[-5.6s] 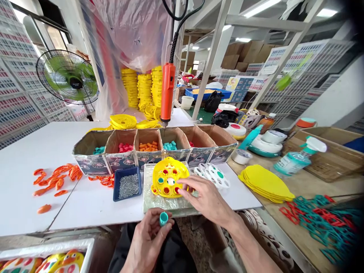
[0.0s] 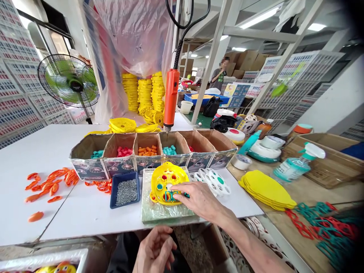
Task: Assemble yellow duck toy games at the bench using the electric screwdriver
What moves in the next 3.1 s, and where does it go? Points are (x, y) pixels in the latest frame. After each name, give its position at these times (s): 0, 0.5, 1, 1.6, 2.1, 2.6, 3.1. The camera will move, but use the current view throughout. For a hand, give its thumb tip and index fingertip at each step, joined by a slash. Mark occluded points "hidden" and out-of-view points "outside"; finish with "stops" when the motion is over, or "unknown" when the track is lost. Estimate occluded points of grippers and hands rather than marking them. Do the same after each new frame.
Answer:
teal plastic frame: hidden hidden hidden (180, 241) (180, 180) stops
teal plastic frame: hidden hidden (174, 233) (170, 225) (159, 222) (162, 223) (167, 214)
left hand: (173, 237)/(174, 234) (173, 241)/(173, 237) (181, 239)/(184, 229) (173, 233)/(175, 237) (162, 229)/(165, 232) (165, 227)/(170, 235) (168, 217)/(175, 222)
right hand: (175, 195)/(170, 190) (176, 195)/(171, 193) (177, 217)/(166, 209) (181, 248)/(174, 229) (177, 184)/(181, 179) (178, 182)/(176, 177) (171, 214)/(159, 206)

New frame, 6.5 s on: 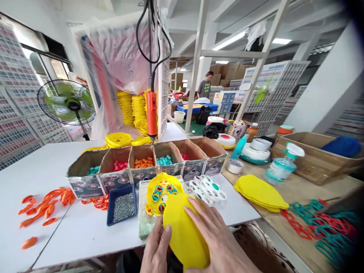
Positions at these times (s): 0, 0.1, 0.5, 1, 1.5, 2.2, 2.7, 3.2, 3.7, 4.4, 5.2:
yellow duck-shaped back cover: (185, 231) (183, 232) (171, 203) (163, 195) (163, 195) (163, 195) (163, 195) (163, 195) (162, 195) (166, 194) (166, 195)
right hand: (188, 272)/(183, 210) outside/(177, 211) (174, 235)/(168, 189) (163, 216)/(161, 184) (160, 216)/(162, 183) (159, 217)/(162, 184) (163, 212)/(163, 184) (163, 209)/(162, 185) (163, 206)/(166, 181) (184, 196)/(181, 184) (181, 194)/(176, 182)

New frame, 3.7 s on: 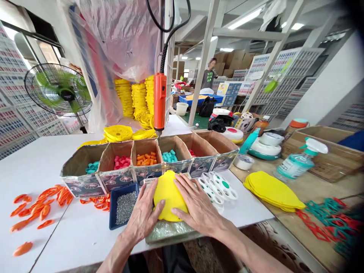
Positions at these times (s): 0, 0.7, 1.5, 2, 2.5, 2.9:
yellow duck-shaped back cover: (170, 196) (185, 208) (177, 203) (176, 209) (180, 210) (180, 210)
left hand: (163, 201)/(158, 181) (159, 200)/(157, 182) (160, 202)/(160, 184) (159, 205)/(160, 190) (133, 208)/(132, 208) (133, 210)/(134, 206)
right hand: (172, 210)/(174, 181) (196, 199)/(191, 185) (191, 196)/(184, 182) (191, 195)/(185, 181) (198, 192)/(194, 179) (200, 195)/(195, 184)

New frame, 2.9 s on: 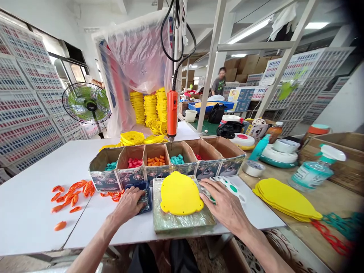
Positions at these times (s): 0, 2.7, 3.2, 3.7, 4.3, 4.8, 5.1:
orange electric screwdriver: (172, 114) (179, 133) (181, 133) (181, 134) (182, 134) (184, 135) (186, 135)
small metal screw: hidden hidden (168, 190) (170, 190) (173, 190) (175, 191) (177, 185)
right hand: (203, 193)/(199, 183) (166, 135)/(170, 122) (166, 136)/(172, 124) (167, 137)/(172, 125) (170, 137)/(174, 125) (172, 139)/(175, 128) (174, 138)/(178, 125)

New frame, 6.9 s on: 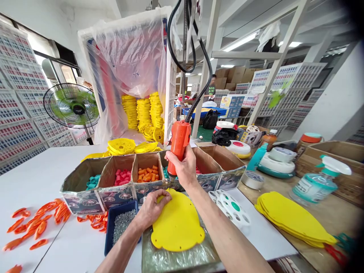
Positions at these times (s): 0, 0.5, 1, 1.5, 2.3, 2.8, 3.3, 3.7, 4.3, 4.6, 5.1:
orange electric screwdriver: (177, 149) (177, 150) (179, 147) (200, 151) (194, 152) (194, 153) (193, 153) (198, 150) (203, 155) (201, 158) (205, 161)
small metal screw: hidden hidden hidden hidden (173, 215) (173, 216) (173, 215) (184, 222) (197, 209) stops
left hand: (171, 196)/(172, 201) (171, 196)/(172, 201) (171, 196)/(172, 201) (165, 197)/(166, 200) (174, 220)/(174, 224) (173, 220)/(173, 223) (174, 220)/(173, 223) (174, 217)/(174, 220) (181, 217)/(185, 221) stops
right hand: (167, 153)/(173, 143) (166, 154)/(171, 145) (168, 151)/(174, 141) (186, 156)/(192, 144) (177, 158)/(183, 138) (177, 160)/(183, 140) (176, 160)/(181, 144) (182, 155)/(189, 136) (190, 159)/(195, 149) (189, 163)/(193, 150) (191, 167)/(195, 156)

